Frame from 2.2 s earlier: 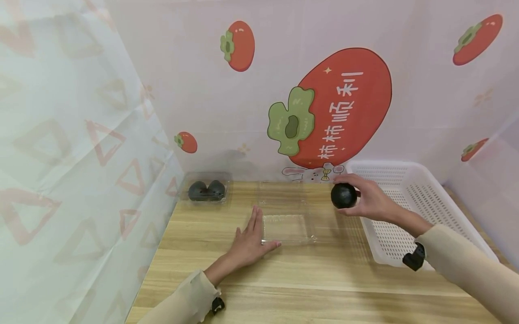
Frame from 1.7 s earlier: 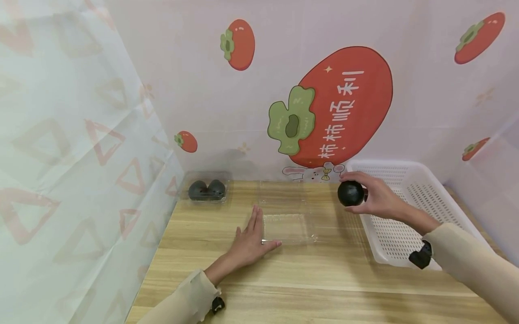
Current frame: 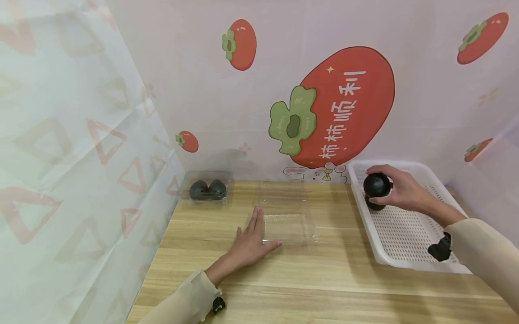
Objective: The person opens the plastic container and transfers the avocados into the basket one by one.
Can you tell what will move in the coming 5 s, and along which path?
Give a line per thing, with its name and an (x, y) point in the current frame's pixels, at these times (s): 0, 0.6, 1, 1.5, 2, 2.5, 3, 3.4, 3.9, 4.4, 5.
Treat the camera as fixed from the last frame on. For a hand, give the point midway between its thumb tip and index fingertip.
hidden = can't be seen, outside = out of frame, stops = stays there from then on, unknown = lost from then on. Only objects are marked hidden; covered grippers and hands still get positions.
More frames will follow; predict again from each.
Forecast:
dark green avocado: (376, 185) (386, 183) (391, 183) (395, 184) (402, 186) (403, 188) (403, 192) (398, 195) stops
right hand: (370, 189) (380, 186) (386, 186) (390, 188) (397, 189) (399, 193) (400, 197) (394, 200) (395, 203) (394, 204) (395, 197)

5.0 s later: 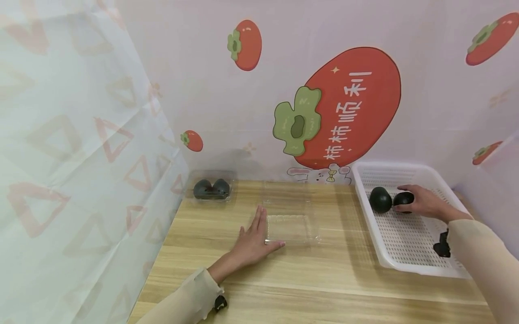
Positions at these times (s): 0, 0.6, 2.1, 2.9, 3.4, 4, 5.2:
right hand: (400, 200) (403, 190) (365, 179) (334, 201) (320, 214) (309, 229) (323, 219)

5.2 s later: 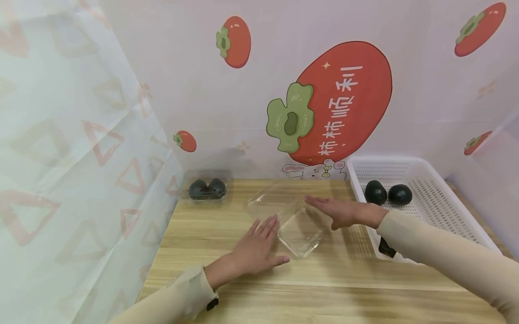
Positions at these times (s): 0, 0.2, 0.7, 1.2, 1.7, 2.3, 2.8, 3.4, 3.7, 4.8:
empty clear plastic clamshell container: (288, 217) (287, 217) (281, 213) (283, 214) (282, 215) (281, 220) (280, 219) (276, 229) (270, 231) (235, 235)
left hand: (284, 240) (284, 240) (287, 228) (289, 236) (287, 232) (288, 239) (285, 235) (282, 236) unknown
right hand: (319, 215) (319, 215) (312, 212) (314, 218) (315, 215) (316, 207) (311, 204) (304, 208) (296, 209) (260, 209)

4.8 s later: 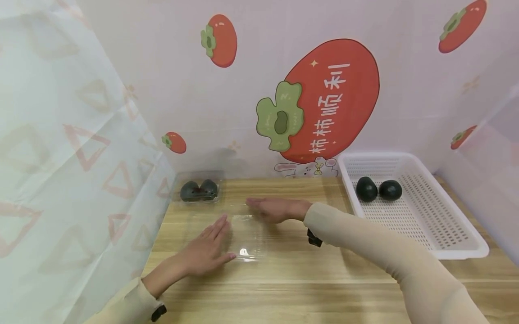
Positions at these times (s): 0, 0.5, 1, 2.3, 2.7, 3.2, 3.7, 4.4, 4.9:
empty clear plastic clamshell container: (228, 236) (218, 236) (210, 236) (199, 237) (194, 234) stops
left hand: (231, 239) (218, 239) (209, 239) (198, 236) (197, 213) (184, 184) (179, 181) (178, 182) (182, 181)
right hand: (252, 209) (242, 208) (232, 208) (218, 208) (220, 193) (219, 187) (216, 191) (218, 195) (220, 194)

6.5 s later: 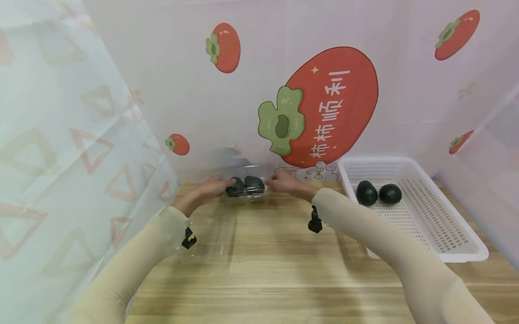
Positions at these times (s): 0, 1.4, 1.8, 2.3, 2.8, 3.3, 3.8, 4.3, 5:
clear plastic container with two avocados: (246, 184) (281, 209) (286, 211) stops
left hand: (231, 181) (265, 213) (269, 207) (272, 202) (289, 209) (307, 222) (313, 228) stops
right hand: (270, 187) (307, 217) (309, 220) (313, 222) (317, 223) (317, 231) stops

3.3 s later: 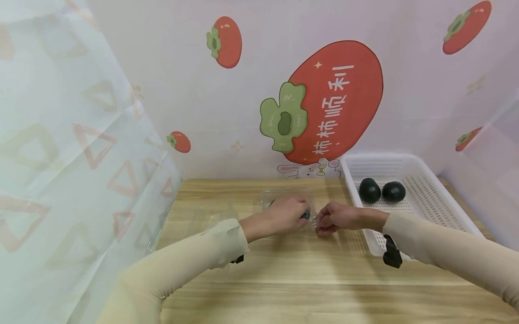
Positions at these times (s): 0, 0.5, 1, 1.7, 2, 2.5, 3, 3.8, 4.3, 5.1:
left hand: (308, 220) (315, 225) (316, 225) (318, 227) (319, 230) (318, 229) (316, 225) (317, 226) (320, 225) (296, 223)
right hand: (319, 228) (319, 229) (319, 229) (317, 229) (317, 229) (317, 229) (317, 228) (318, 230) (319, 231) (320, 204)

